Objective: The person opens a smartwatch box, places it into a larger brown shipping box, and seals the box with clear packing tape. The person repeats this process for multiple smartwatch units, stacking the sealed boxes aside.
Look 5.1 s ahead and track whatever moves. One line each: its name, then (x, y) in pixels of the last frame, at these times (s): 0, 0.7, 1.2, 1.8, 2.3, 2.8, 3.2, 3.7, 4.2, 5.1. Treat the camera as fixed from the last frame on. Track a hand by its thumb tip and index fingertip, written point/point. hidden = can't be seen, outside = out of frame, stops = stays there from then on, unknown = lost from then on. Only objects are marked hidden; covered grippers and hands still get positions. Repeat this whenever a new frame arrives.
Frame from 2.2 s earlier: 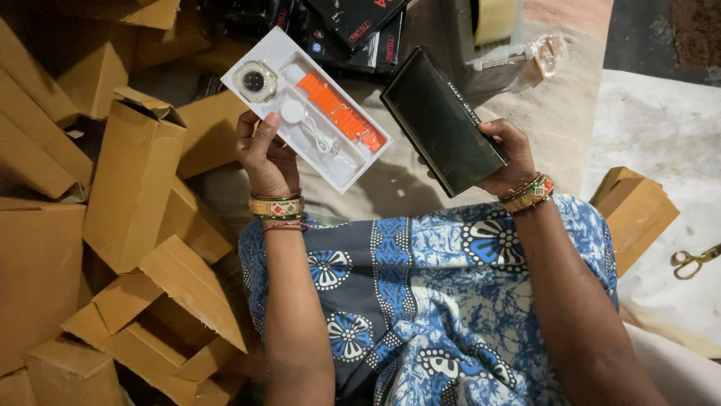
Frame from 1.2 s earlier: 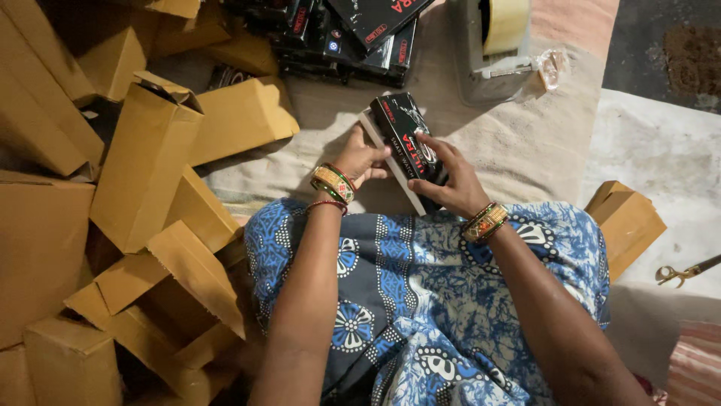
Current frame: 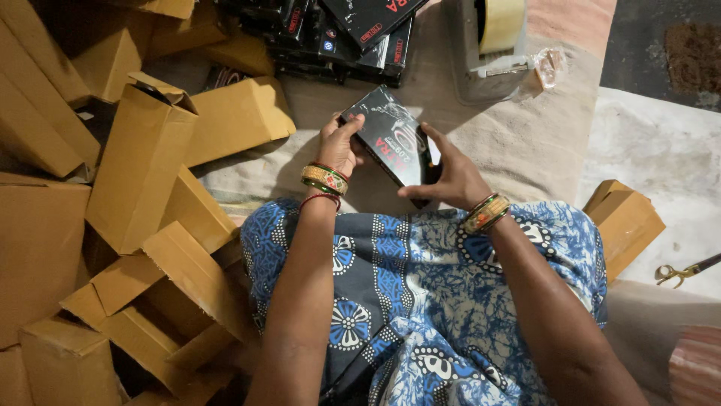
black smartwatch box: (392, 142) (400, 137) (415, 139) (429, 144) (433, 147) (455, 142) (529, 143) (510, 149) (454, 111) (488, 93)
small brown cardboard shipping box: (237, 118) (237, 118) (237, 118) (237, 118) (228, 113) (297, 97) (370, 161) (384, 180) (373, 183) (392, 201)
left hand: (358, 117)/(357, 114) (360, 118)/(360, 116) (372, 127)/(369, 131) (336, 113)/(317, 125) (290, 140)/(237, 74) (310, 142)/(259, 49) (350, 120)/(350, 100) (353, 131)/(347, 124) (381, 139)/(361, 103) (380, 141)/(361, 101)
right hand: (407, 190)/(428, 122) (450, 151)/(450, 139) (460, 148)/(458, 133) (472, 146)/(470, 133) (472, 156)/(476, 138) (500, 142)/(495, 137) (611, 145)/(619, 141) (618, 190)/(650, 143) (551, 118)/(577, 61) (595, 81)/(611, 46)

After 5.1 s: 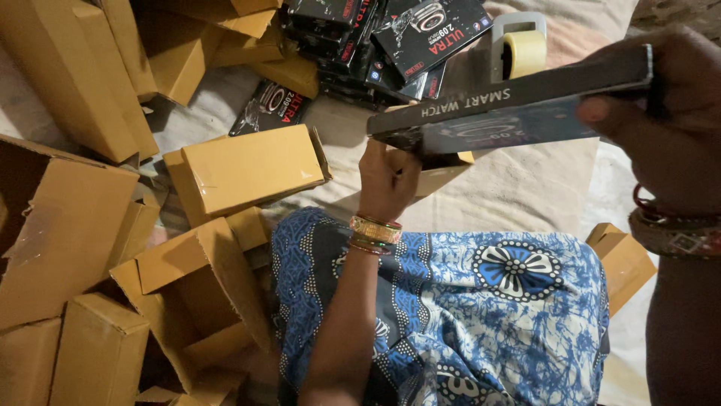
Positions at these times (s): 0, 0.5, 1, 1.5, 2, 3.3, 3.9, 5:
black smartwatch box: (507, 111) (506, 133) (433, 143) (427, 135) hidden hidden hidden hidden
small brown cardboard shipping box: (439, 173) (439, 162) (433, 160) (422, 148) (421, 148) (430, 150) stops
left hand: (409, 152)/(398, 118) (398, 160)/(413, 123) (391, 144)/(406, 113) (396, 136)/(395, 107) (406, 145)/(410, 117) (422, 142)/(405, 146) (422, 138)/(404, 145) (419, 135)/(403, 140)
right hand: (587, 104)/(597, 81) (542, 142)/(546, 102) (466, 130)/(462, 101) (463, 132)/(468, 105) (457, 133)/(456, 113) (481, 133)/(489, 113) (550, 108)/(545, 103) (529, 124)/(528, 131)

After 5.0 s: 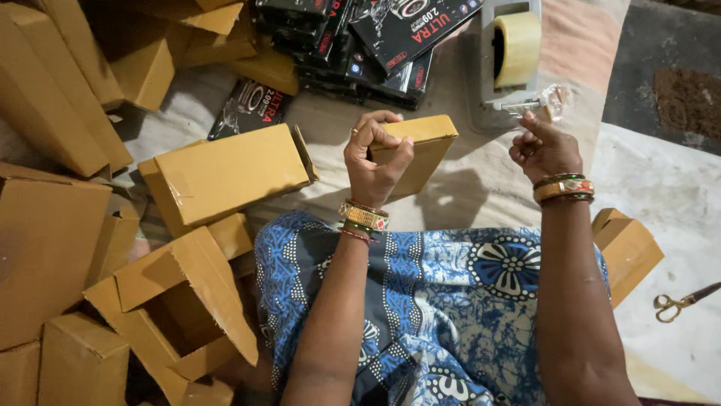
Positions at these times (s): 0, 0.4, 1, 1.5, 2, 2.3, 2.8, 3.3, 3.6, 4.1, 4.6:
left hand: (408, 140)/(391, 146) (407, 137)/(388, 145) (407, 141)/(389, 146) (409, 140)/(390, 146) (410, 140)/(391, 145) (406, 139)/(390, 143) (382, 131)/(392, 140) (424, 142)/(398, 143) (412, 130)/(392, 136) (427, 155)/(413, 141) (426, 158)/(399, 104)
right hand: (528, 116)/(526, 123) (539, 132)/(525, 128) (546, 144)/(542, 140) (525, 120)/(525, 117) (528, 130)/(534, 129) (545, 127)/(552, 126) (437, 158)/(443, 150) (425, 135)/(484, 82) (448, 134)/(476, 121) (434, 146)/(437, 138) (435, 151)/(442, 124)

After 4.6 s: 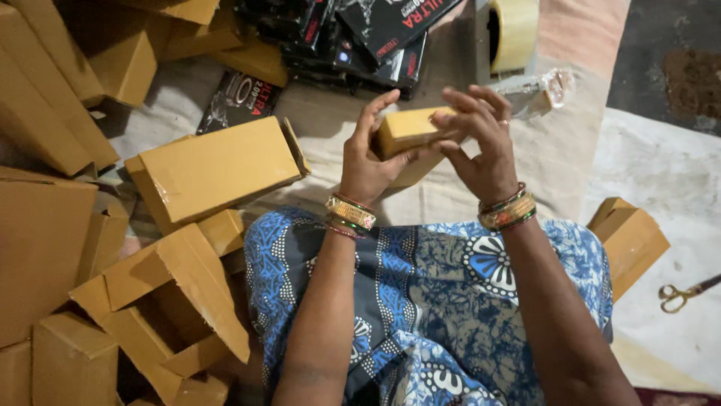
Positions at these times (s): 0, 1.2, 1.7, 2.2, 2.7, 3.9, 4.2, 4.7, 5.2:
small brown cardboard shipping box: (415, 142) (410, 169) (403, 158) (393, 169) (411, 158) (459, 182) (463, 176) (459, 177) (395, 168)
left hand: (422, 155)/(393, 96) (383, 161)/(351, 154) (313, 151)/(321, 146) (342, 156)/(335, 150) (359, 148)/(347, 127) (445, 159)/(449, 144) (469, 189)/(458, 153) (467, 175)/(456, 155) (427, 161)/(439, 134)
right hand: (432, 146)/(440, 118) (461, 167)/(469, 143) (498, 157)/(497, 150) (441, 162)/(452, 135) (454, 166)/(463, 144) (490, 156)/(487, 147) (473, 179)/(492, 149) (468, 181)/(488, 166) (448, 173)/(456, 172)

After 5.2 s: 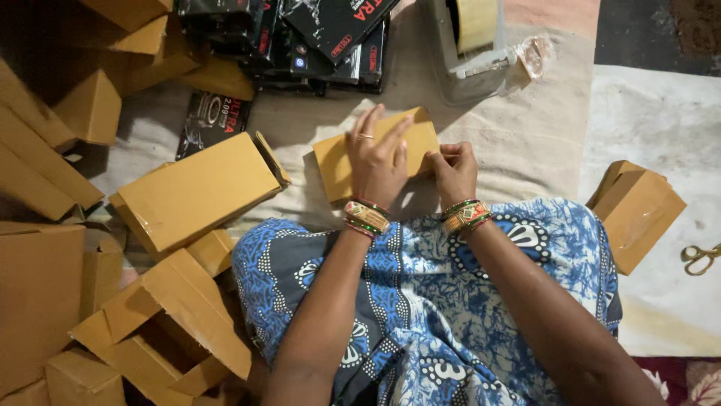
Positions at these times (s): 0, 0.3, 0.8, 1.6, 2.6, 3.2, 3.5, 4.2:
small brown cardboard shipping box: (375, 155) (370, 159) (370, 155) (372, 156) (415, 148) (411, 152) (409, 152) (408, 158)
left hand: (404, 143)/(411, 113) (410, 162)/(432, 137) (412, 156)/(426, 136) (419, 184)/(432, 132) (425, 154)/(415, 110) (426, 144)/(409, 115) (409, 122)/(390, 91) (393, 126)/(391, 110)
right hand: (432, 150)/(441, 147) (458, 130)/(462, 125) (486, 45)/(493, 61) (485, 84)/(497, 88) (437, 148)/(439, 139) (417, 129)/(481, 77) (418, 140)/(451, 108) (428, 134)/(425, 116)

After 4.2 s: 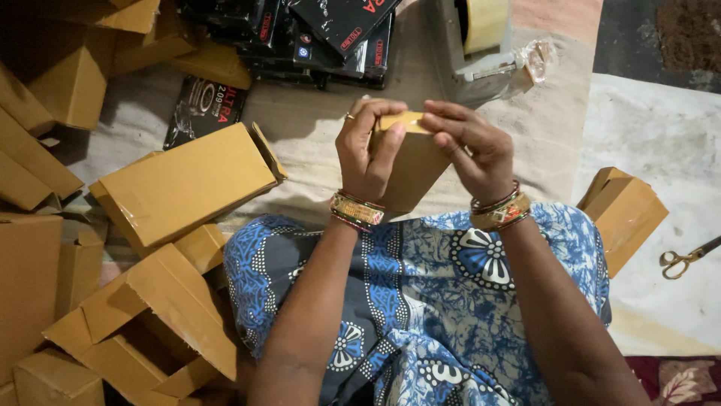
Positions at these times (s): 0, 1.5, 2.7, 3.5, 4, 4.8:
small brown cardboard shipping box: (415, 158) (393, 148) (396, 136) (641, 178) (682, 272) (638, 223)
black smartwatch box: (344, 16) (344, 16) (344, 16) (344, 16) (344, 16) outside
left hand: (401, 125)/(399, 108) (354, 138)/(325, 132) (346, 129)/(330, 130) (328, 154)/(333, 150) (314, 144)/(316, 139) (293, 113)/(294, 104)
right hand: (435, 134)/(433, 116) (439, 148)/(455, 118) (441, 141)/(455, 117) (679, 214)/outside (691, 237)/outside outside

